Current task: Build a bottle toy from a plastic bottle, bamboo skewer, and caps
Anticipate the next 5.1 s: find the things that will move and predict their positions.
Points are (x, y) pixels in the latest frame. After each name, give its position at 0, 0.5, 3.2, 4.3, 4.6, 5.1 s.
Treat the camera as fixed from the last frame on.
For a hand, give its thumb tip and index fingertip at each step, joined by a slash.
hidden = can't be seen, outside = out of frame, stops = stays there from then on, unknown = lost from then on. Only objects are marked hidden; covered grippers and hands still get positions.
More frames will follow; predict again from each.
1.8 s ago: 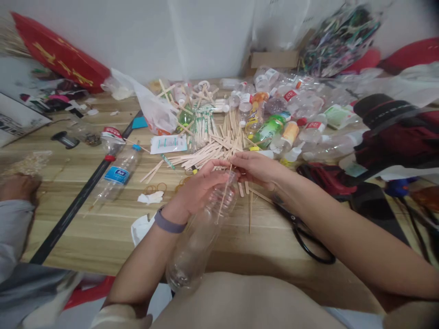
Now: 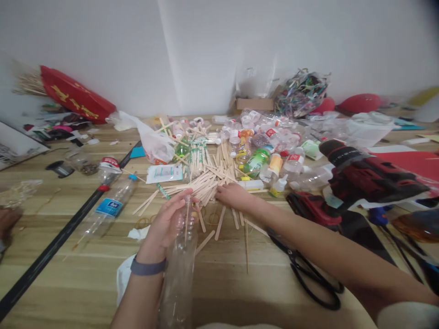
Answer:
clear plastic bottle: (180, 270) (175, 271) (189, 264) (192, 264) (193, 263) (201, 255)
long bamboo skewer: hidden hidden (280, 233) (273, 279) (275, 283) (253, 290)
bamboo stick: (187, 222) (183, 218) (194, 215) (195, 211) (194, 211) (191, 208)
right hand: (220, 199)/(221, 198) (225, 187)/(223, 190) (279, 234)/(273, 238) (258, 274)/(237, 270) (257, 275)/(235, 269) (251, 284)/(228, 275)

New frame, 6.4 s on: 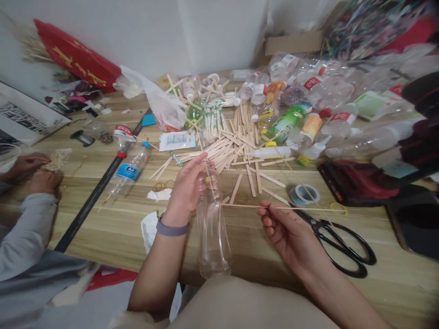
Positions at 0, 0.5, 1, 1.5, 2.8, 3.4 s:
clear plastic bottle: (212, 226) (206, 229) (202, 225) (203, 222) (212, 220) (210, 218)
long bamboo skewer: (283, 207) (282, 203) (268, 195) (263, 196) hidden (305, 240)
bamboo stick: (209, 175) (212, 182) (210, 184) (207, 182) (207, 173) (211, 165)
right hand: (269, 207)/(264, 204) (267, 205)/(261, 202) (249, 193)/(254, 197) (244, 192)/(251, 199) (235, 215)/(236, 214) (230, 239)/(227, 247)

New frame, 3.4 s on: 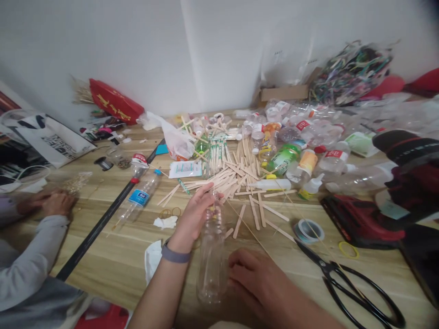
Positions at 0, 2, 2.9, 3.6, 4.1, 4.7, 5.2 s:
clear plastic bottle: (213, 251) (208, 254) (205, 278) (202, 271) (205, 262) (213, 222) (208, 257)
skewer with yellow cap and wooden propeller: (271, 177) (271, 177) (272, 178) (269, 167) (283, 141) (276, 112) (280, 118)
left hand: (218, 195)/(213, 184) (224, 198)/(227, 197) (234, 220)/(238, 217) (217, 206)/(221, 204) (215, 199)/(218, 196) (212, 168)/(212, 166) (231, 218)/(237, 209)

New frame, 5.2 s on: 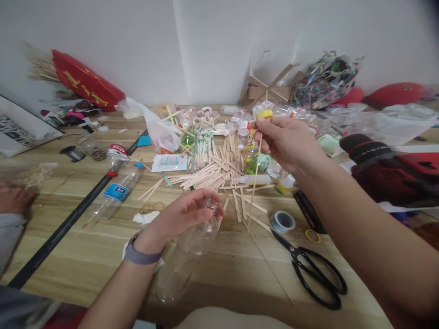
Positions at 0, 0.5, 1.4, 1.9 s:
clear plastic bottle: (189, 251) (183, 277) (194, 256) (197, 251)
skewer with yellow cap and wooden propeller: (265, 115) (267, 119) (224, 152) (217, 167)
left hand: (214, 212)/(220, 203) (211, 235)/(223, 223) (213, 195)/(223, 189) (215, 184)/(220, 182)
right hand: (252, 119)/(255, 129) (254, 115)/(254, 129) (211, 158)/(213, 170) (206, 175)/(209, 188)

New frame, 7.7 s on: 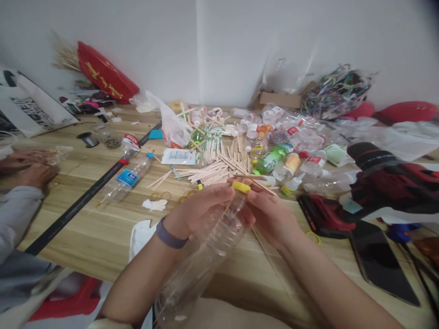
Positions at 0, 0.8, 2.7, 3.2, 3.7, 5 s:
clear plastic bottle: (204, 256) (202, 253) (182, 231) (202, 212) (221, 213) (231, 218)
skewer with yellow cap and wooden propeller: (241, 187) (235, 190) (178, 166) (185, 157) (187, 166) (191, 177)
left hand: (237, 189)/(249, 208) (228, 177)/(242, 209) (175, 162)/(184, 167) (179, 154)/(189, 162) (184, 165)/(189, 170) (187, 175)/(196, 173)

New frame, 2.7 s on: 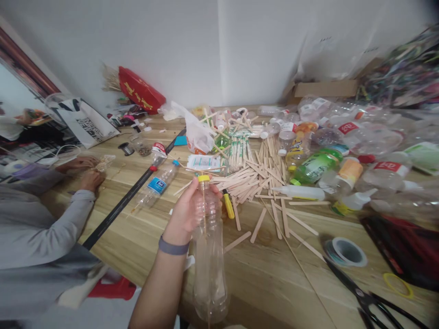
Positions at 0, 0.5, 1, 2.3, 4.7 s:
clear plastic bottle: (209, 254) (231, 232) (254, 235) (269, 250) (268, 258)
skewer with yellow cap and wooden propeller: (204, 179) (211, 168) (214, 179) (218, 192) (220, 195)
left hand: (200, 174)/(210, 180) (204, 165)/(215, 174) (210, 177)/(215, 183) (214, 191)/(223, 188) (217, 190)/(226, 193)

